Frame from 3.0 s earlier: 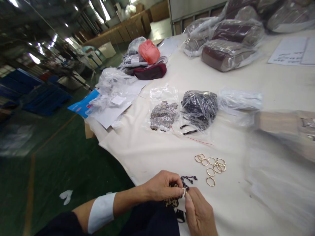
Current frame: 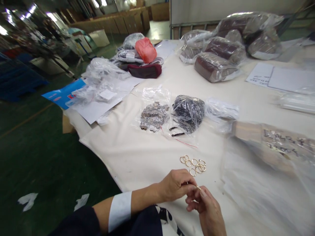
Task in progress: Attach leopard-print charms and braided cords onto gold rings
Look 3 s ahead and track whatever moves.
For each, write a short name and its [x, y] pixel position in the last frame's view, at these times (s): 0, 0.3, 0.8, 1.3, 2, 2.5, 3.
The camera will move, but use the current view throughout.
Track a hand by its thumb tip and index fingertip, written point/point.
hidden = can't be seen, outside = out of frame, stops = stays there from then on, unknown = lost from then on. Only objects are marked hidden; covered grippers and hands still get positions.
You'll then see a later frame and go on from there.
gold ring: [198, 188] [196, 193] [189, 178] [184, 176] [182, 176] hidden hidden
dark braided cord: [173, 128] [173, 128] [173, 128] [173, 128] [173, 128] [173, 128] [165, 128]
left hand: [196, 188]/[197, 189] [197, 194]/[197, 195] [188, 181]/[189, 176] [183, 177]/[184, 177] [182, 174]/[184, 175] [172, 131]/[172, 131] [163, 129]/[164, 127]
right hand: [200, 188]/[195, 197] [199, 192]/[198, 207] [191, 177]/[191, 190] [186, 173]/[180, 174] unknown

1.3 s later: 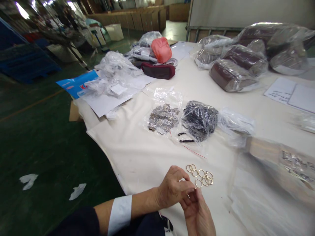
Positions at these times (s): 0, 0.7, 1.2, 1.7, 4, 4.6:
gold ring: [195, 189] [193, 188] hidden hidden [185, 180] [190, 190]
dark braided cord: [182, 134] [182, 134] [182, 133] [176, 133] [178, 174] [184, 179]
leopard-print charm: hidden hidden hidden hidden [172, 156] [179, 188]
left hand: [194, 190]/[195, 190] [194, 188]/[194, 187] [181, 137]/[181, 136] [176, 134]/[177, 133] [174, 156]/[173, 153] [186, 193]/[180, 179]

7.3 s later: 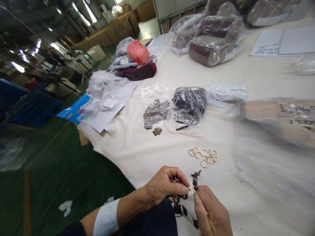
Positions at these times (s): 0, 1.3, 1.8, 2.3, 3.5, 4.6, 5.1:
gold ring: [194, 192] [217, 227] [222, 222] [226, 218] [213, 211] hidden hidden
dark braided cord: [195, 178] hidden hidden [221, 199] [217, 193] hidden hidden
leopard-print charm: [178, 189] [196, 227] [218, 234] [209, 228] [200, 220] hidden hidden
left hand: [191, 192]/[187, 186] [213, 223]/[215, 215] [234, 233]/[235, 228] [229, 223]/[223, 216] [213, 217]/[212, 211] [199, 170]/[200, 167] [204, 167]/[204, 169]

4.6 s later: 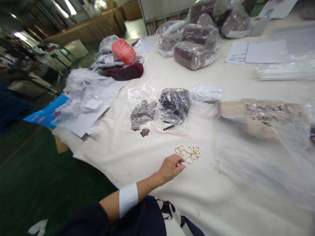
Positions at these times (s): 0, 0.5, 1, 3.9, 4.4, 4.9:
gold ring: [189, 160] [189, 160] [192, 174] hidden hidden [167, 171]
dark braided cord: [168, 128] [168, 128] [168, 128] hidden hidden [169, 169]
leopard-print charm: [145, 132] [145, 132] [145, 132] [145, 132] [144, 131] [151, 158]
left hand: [184, 166]/[185, 163] [189, 163]/[188, 165] [192, 176]/[191, 174] [162, 165]/[164, 165] [147, 132]/[146, 129] [155, 163]/[160, 154]

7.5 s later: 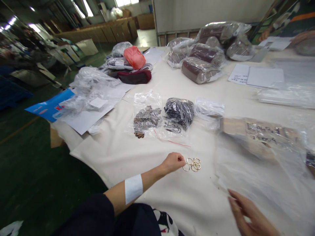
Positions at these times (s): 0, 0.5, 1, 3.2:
gold ring: [184, 162] [192, 185] [197, 193] [182, 167]
left hand: [184, 164]/[185, 165] [192, 181]/[193, 180] [195, 192]/[196, 194] [179, 163]/[182, 167]
right hand: [220, 200]/[220, 189] [193, 190]/[192, 197] [198, 194]/[196, 207] [184, 168]/[181, 178]

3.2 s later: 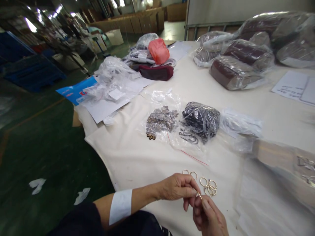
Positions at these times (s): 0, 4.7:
gold ring: [199, 195] [191, 219]
leopard-print charm: [151, 136] [175, 214]
dark braided cord: [188, 136] [187, 212]
left hand: [199, 194]/[199, 195] [177, 199]/[176, 198]
right hand: [203, 198]/[195, 208] [192, 218]/[190, 229]

